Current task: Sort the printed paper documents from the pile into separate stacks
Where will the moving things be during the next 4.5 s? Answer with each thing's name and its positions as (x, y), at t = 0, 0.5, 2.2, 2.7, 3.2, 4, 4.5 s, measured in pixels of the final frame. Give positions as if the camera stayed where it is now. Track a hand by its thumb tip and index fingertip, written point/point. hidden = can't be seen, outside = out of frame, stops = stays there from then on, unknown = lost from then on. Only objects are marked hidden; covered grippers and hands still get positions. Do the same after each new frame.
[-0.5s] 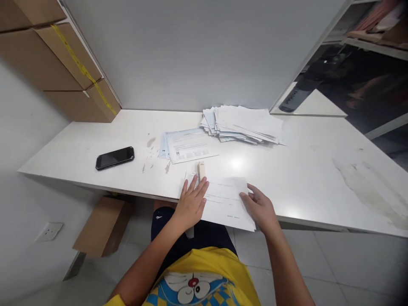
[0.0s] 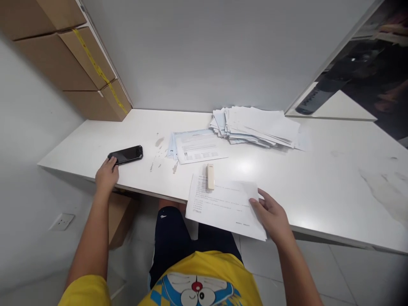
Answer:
white printed paper set: (226, 207) (226, 209) (232, 209) (299, 144) (265, 119) stops
right hand: (251, 199)/(253, 191) (250, 200)/(251, 192) (249, 198)/(244, 192) (326, 155)/(324, 147) (262, 128)/(260, 124) (216, 152)/(214, 146) (215, 156)/(212, 147)

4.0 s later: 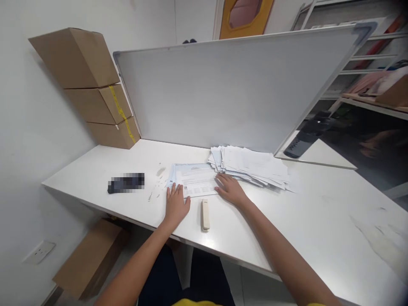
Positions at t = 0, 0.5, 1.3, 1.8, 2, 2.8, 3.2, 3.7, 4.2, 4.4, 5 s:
printed paper set with QR code: (198, 181) (201, 185) (203, 189) (205, 179) (209, 176) (217, 174) (207, 178) (205, 181) (201, 188) (200, 187) (197, 183)
left hand: (188, 196)/(182, 184) (188, 195)/(180, 184) (185, 189)/(187, 184) (187, 187)/(186, 191) (189, 188)/(190, 188) (193, 189)/(193, 187) (187, 186)/(185, 182) (182, 185)/(183, 181) (177, 185)/(177, 181) (177, 185)/(177, 182) (173, 183)/(172, 181)
right hand: (217, 186)/(215, 180) (215, 190)/(212, 180) (214, 183)/(213, 177) (219, 179)/(220, 171) (225, 178)/(224, 171) (239, 175)/(242, 176) (226, 181)/(225, 180) (233, 180)/(234, 171) (229, 181)/(225, 176) (225, 179)/(222, 177) (217, 184)/(216, 184)

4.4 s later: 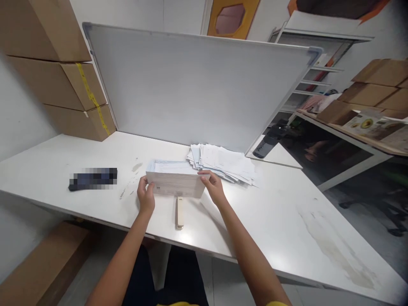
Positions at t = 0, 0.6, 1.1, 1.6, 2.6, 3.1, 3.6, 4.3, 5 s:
printed paper set with QR code: (176, 184) (174, 181) (192, 264) (194, 254) (194, 248) (233, 171) (228, 163) (232, 165) (232, 165)
white and blue printed forms: (175, 167) (175, 167) (175, 167) (175, 167) (175, 167) (175, 167) (175, 167) (177, 183) (185, 179)
left hand: (153, 182)/(153, 180) (148, 181)/(148, 179) (154, 182)/(152, 177) (168, 187)/(170, 184) (182, 207)/(190, 196) (178, 199)/(174, 185) (178, 199)/(175, 187) (171, 198)/(172, 184) (170, 196)/(166, 181)
right hand: (200, 177)/(198, 175) (193, 182)/(193, 182) (215, 248)/(209, 230) (222, 247)/(221, 232) (222, 244)/(221, 228) (249, 173)/(253, 171) (243, 174)/(251, 171) (188, 195)/(190, 180) (193, 189)/(194, 181)

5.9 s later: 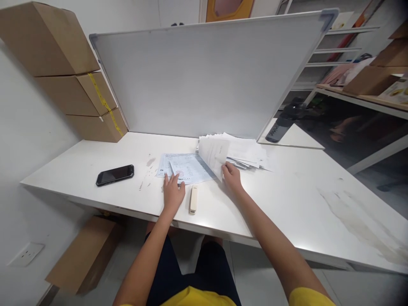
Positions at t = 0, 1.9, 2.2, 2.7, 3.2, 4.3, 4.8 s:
white and blue printed forms: hidden (197, 160) (208, 156) (210, 162) (215, 164) (213, 165) (210, 168)

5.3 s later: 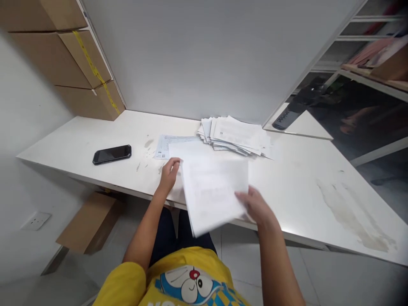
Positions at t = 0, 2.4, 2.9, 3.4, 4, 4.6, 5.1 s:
white and blue printed forms: (215, 192) hidden (237, 136) stops
blank white sheet: (186, 150) (186, 150) (186, 150) (191, 153) (212, 137) (202, 151) (90, 192)
light blue PONY form: hidden (164, 149) (164, 149) (165, 154) (160, 172) (158, 177) (133, 175)
left hand: (181, 163)/(185, 164) (177, 167)/(175, 158) (171, 165)/(168, 155) (168, 166)/(167, 169) (179, 175)/(180, 177) (159, 201)/(162, 191) (127, 215)/(140, 193)

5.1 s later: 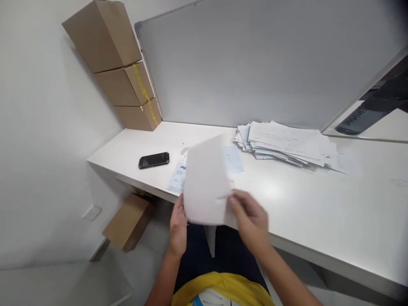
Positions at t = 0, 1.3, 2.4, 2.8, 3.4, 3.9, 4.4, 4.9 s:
blank white sheet: (207, 180) (191, 231) hidden hidden (196, 165) hidden hidden hidden
light blue PONY form: (178, 177) (178, 204) (183, 206) (181, 204) (194, 178) (193, 179) (207, 228) (256, 235)
left hand: (174, 215)/(182, 195) (167, 214)/(166, 202) (173, 213)/(166, 205) (172, 208)/(163, 201) (175, 184)/(167, 179) (172, 182)/(165, 175) (168, 212)/(167, 203) (221, 231)/(207, 208)
right hand: (231, 199)/(224, 199) (199, 226)/(190, 218) (211, 228)/(201, 213) (215, 223)/(212, 216) (220, 188)/(220, 185) (215, 189)/(214, 183) (236, 234)/(231, 221) (289, 236)/(283, 220)

